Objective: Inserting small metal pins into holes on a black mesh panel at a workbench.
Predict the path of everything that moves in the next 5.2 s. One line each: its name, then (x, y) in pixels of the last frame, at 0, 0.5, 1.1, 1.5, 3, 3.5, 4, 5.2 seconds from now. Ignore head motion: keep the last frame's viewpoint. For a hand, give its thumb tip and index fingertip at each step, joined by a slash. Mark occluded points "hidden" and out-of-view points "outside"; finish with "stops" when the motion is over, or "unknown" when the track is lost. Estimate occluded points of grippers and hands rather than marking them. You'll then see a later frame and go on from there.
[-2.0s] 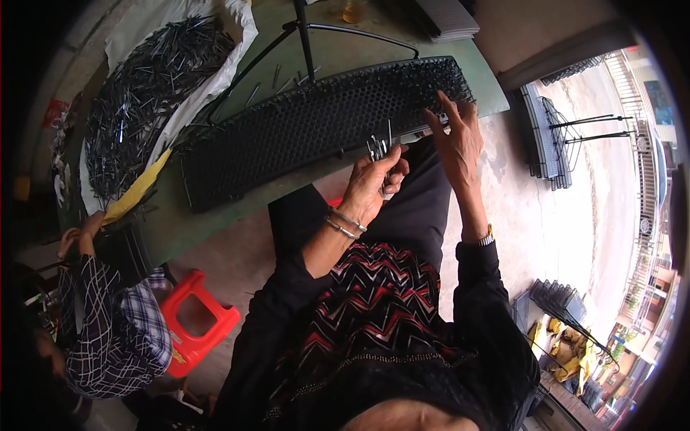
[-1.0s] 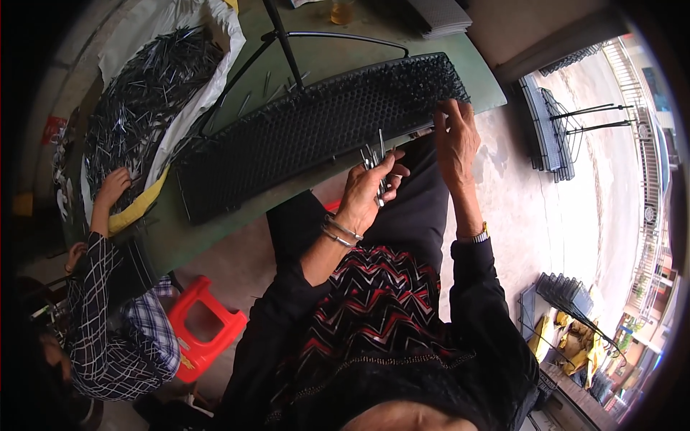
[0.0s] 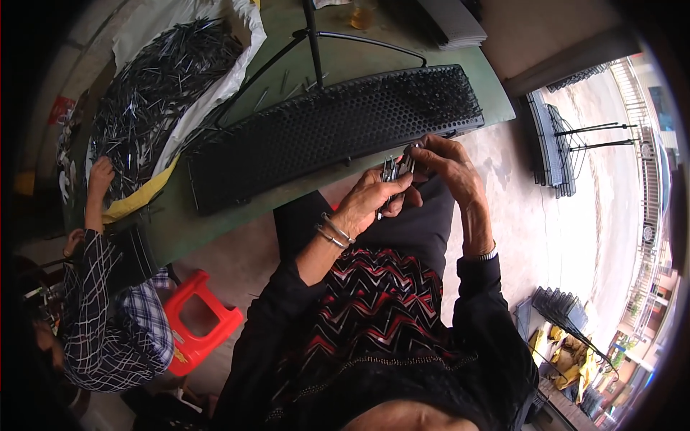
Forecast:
bunch of small metal pins: (390, 172) (378, 163) (373, 148) (377, 154) (381, 156) (375, 160) (368, 150) (379, 158)
left hand: (411, 176)/(422, 178) (401, 161)/(412, 168) (395, 145)/(399, 158) (400, 153)/(405, 162) (396, 144)/(407, 157) (389, 155)/(402, 156) (387, 148)/(395, 153) (402, 158)/(408, 162)
right hand: (414, 152)/(417, 157) (430, 127)/(425, 133) (413, 154)/(411, 143) (409, 143)/(409, 150) (431, 87)/(431, 84) (418, 87)/(418, 87) (406, 86)/(410, 82) (409, 150)/(407, 150)

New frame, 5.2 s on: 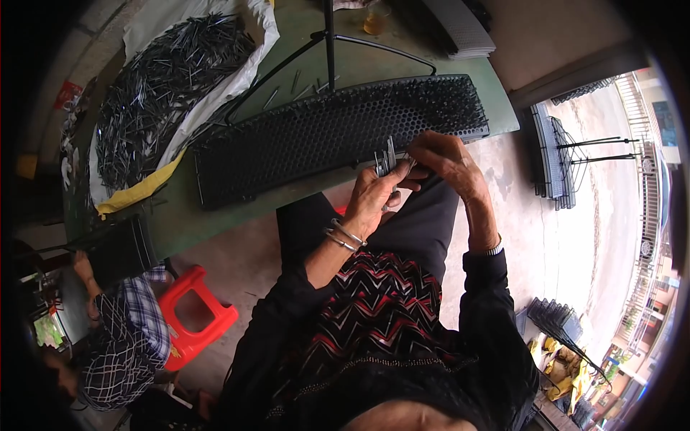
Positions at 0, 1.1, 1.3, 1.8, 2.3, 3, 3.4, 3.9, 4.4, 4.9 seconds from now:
left hand: (409, 163)/(414, 168) (395, 147)/(406, 158) (405, 159)/(416, 167) (396, 154)/(409, 161) (395, 155)/(408, 161) (398, 159)/(408, 160) (394, 160)/(405, 161) (401, 160)/(411, 165) (407, 161)/(419, 167) (416, 169)/(424, 180)
right hand: (415, 156)/(414, 156) (440, 126)/(440, 127) (451, 106)/(454, 104) (444, 105)/(448, 104) (437, 103)/(442, 103) (428, 98)/(433, 95) (434, 100)/(437, 98) (443, 104)/(445, 106) (424, 128)/(426, 119) (424, 160)/(425, 163)

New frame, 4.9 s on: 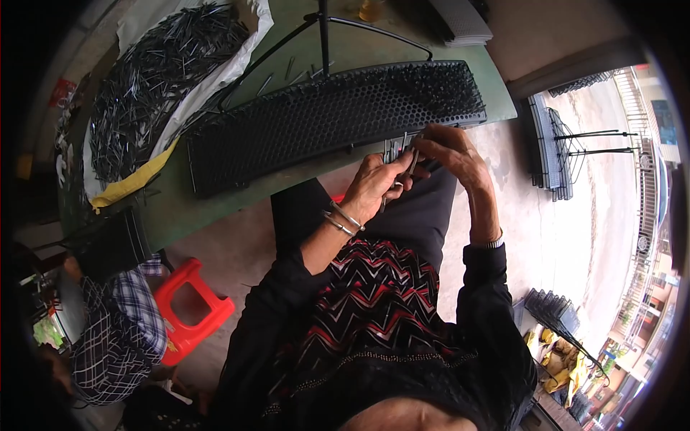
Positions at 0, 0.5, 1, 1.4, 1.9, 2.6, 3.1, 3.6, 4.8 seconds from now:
bunch of small metal pins: (394, 154) (395, 161) (396, 159) (392, 162) (387, 162) (385, 163) (384, 155) (382, 142) (382, 150)
left hand: (412, 153)/(420, 165) (416, 167)/(420, 164) (416, 156)/(423, 162) (408, 149)/(420, 157) (400, 146)/(414, 150) (396, 145)/(409, 152) (394, 144)/(404, 154) (389, 114)/(402, 123) (382, 121)/(396, 127)
right hand: (420, 145)/(421, 148) (429, 151)/(425, 152) (439, 142)/(436, 146) (460, 106)/(462, 102) (455, 106)/(457, 103) (448, 104)/(447, 100) (450, 106)/(449, 98) (445, 129)/(449, 116) (446, 111)/(450, 110)

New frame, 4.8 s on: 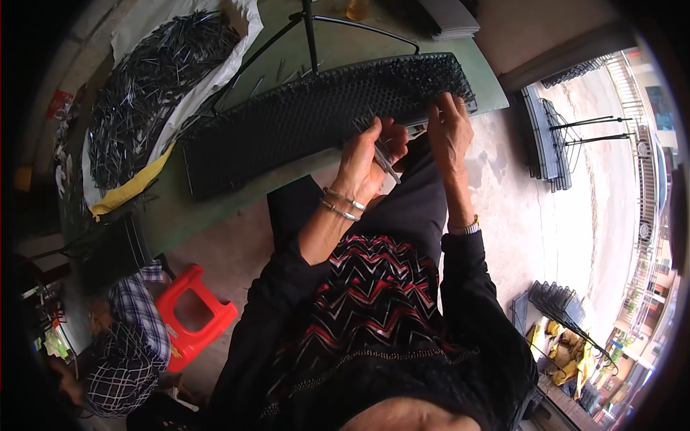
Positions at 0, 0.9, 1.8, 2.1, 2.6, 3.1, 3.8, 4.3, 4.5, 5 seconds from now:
bunch of small metal pins: (375, 144) (386, 126) (377, 152) (366, 145) (361, 145) (351, 138) (357, 135) (363, 145) (366, 146) (359, 148)
left hand: (373, 116)/(388, 122) (399, 124)/(414, 127) (395, 145)/(400, 168) (382, 139)/(395, 153) (376, 138)/(391, 155) (368, 127)/(382, 143) (375, 131)/(387, 145) (385, 141)/(392, 153) (386, 145)/(394, 149) (380, 144)/(389, 150)
right hand: (437, 103)/(441, 103) (431, 110)/(410, 108) (396, 139)/(399, 145) (393, 126)/(397, 139) (393, 123)/(387, 128) (399, 111)/(394, 118) (389, 129)/(390, 134) (395, 123)/(394, 133) (395, 129)/(393, 134) (412, 112)/(409, 112)

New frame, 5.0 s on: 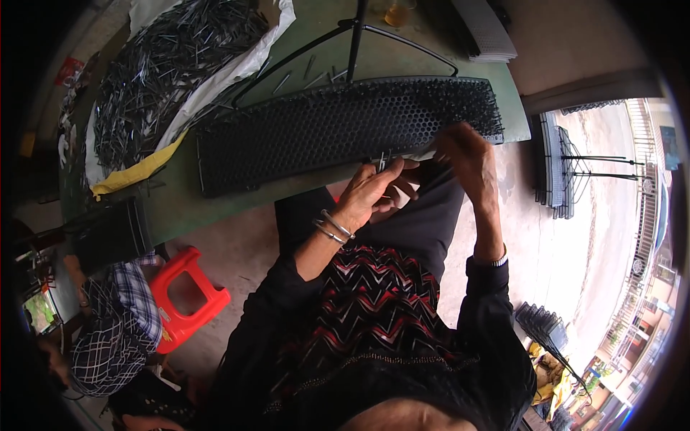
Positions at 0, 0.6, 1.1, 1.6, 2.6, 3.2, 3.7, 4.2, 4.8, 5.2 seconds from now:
bunch of small metal pins: (383, 165) (393, 166) (388, 160) (389, 162) (382, 160) (393, 175) (384, 167) (388, 154) (392, 164) (392, 164)
left hand: (406, 165)/(413, 172) (406, 159)/(418, 165) (400, 156)/(414, 162) (401, 157)/(415, 161) (399, 157)/(411, 156) (414, 173)/(423, 180) (402, 150)/(420, 159) (405, 148)/(417, 158) (416, 162)/(421, 177) (415, 161)/(423, 174)
right hand: (443, 138)/(439, 137) (446, 94)/(447, 91) (438, 95)/(439, 90) (432, 89)/(432, 84) (424, 113)/(429, 104) (413, 158)/(414, 164) (433, 144)/(427, 144) (432, 166)/(430, 160) (428, 157)/(423, 163) (424, 158)/(421, 165)

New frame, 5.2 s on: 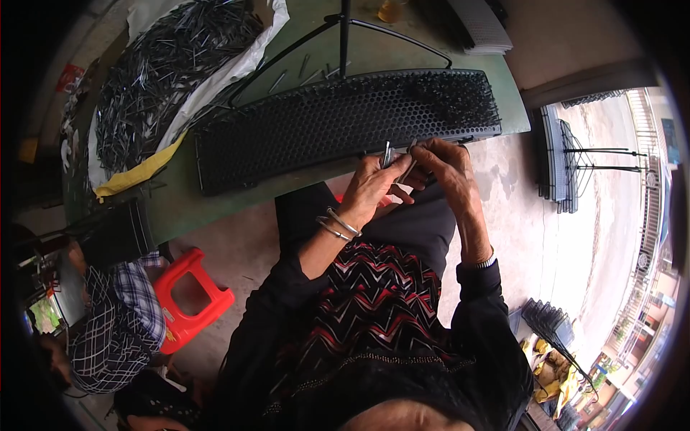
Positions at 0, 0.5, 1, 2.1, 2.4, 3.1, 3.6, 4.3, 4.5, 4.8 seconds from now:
bunch of small metal pins: (387, 157) (387, 157) (387, 159) (386, 160) (386, 160) (401, 163) (408, 171) (396, 159) stops
left hand: (410, 154)/(419, 167) (405, 152)/(414, 162) (400, 152)/(408, 168) (401, 157)/(412, 165) (400, 157)/(412, 165) (417, 166)/(427, 172) (422, 179)/(428, 185) (413, 156)/(414, 177) (412, 155)/(416, 165) (408, 162)/(419, 164)
right hand: (419, 150)/(417, 157) (423, 147)/(418, 149) (462, 110)/(457, 107) (452, 98)/(448, 94) (443, 100)/(441, 94) (424, 148)/(422, 143) (422, 166)/(422, 168) (450, 139)/(446, 141) (472, 122)/(472, 119) (463, 119)/(461, 115)

